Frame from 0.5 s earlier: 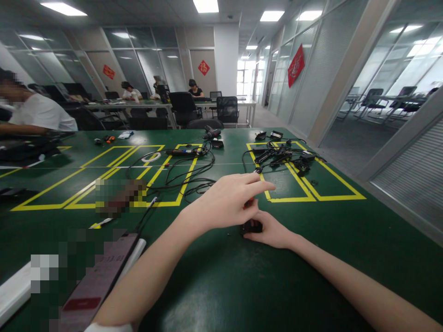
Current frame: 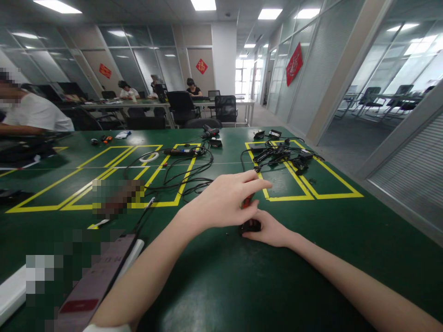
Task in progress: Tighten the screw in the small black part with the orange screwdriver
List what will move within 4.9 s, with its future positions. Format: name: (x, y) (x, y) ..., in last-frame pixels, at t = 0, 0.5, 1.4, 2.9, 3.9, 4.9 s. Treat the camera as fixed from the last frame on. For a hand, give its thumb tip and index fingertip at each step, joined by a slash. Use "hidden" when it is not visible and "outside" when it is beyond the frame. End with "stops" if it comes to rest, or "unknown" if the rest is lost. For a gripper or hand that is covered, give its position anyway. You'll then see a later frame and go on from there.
orange and black screwdriver: (246, 202) (244, 194) (242, 188) stops
left hand: (255, 199)/(270, 190) (249, 192)/(265, 185) (247, 187)/(262, 181) (245, 188)/(253, 181) (242, 192)/(248, 187) (245, 187)/(246, 187)

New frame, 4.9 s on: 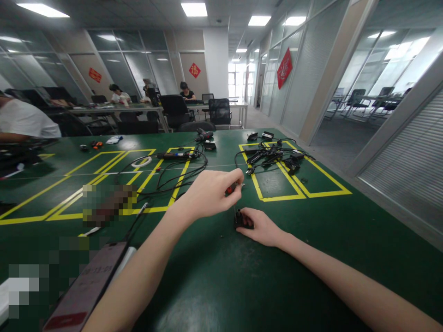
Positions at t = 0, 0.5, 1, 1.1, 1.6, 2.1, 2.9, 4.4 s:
left hand: (236, 189)/(238, 189) (241, 190)/(238, 190) (237, 193)/(241, 187) (241, 191)/(243, 183) (243, 193)/(242, 188) (240, 191)/(238, 192) (240, 195)/(242, 186) (237, 194)/(248, 193)

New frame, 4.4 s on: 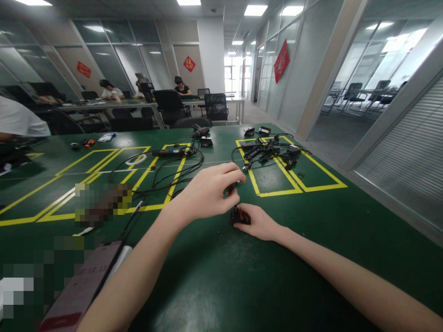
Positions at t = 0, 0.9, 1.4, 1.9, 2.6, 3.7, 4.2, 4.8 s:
left hand: (233, 190)/(244, 188) (236, 187)/(246, 185) (233, 189)/(250, 182) stops

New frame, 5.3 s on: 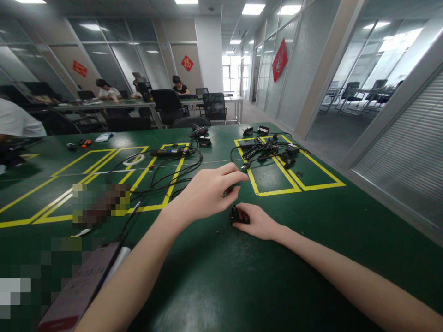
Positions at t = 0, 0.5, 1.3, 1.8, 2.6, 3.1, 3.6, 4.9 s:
left hand: (234, 187)/(247, 184) (233, 190)/(248, 185) (233, 191)/(250, 183) (233, 191)/(251, 183) (235, 186)/(252, 176) (234, 190)/(252, 179) (234, 188)/(251, 176) (233, 187)/(250, 175)

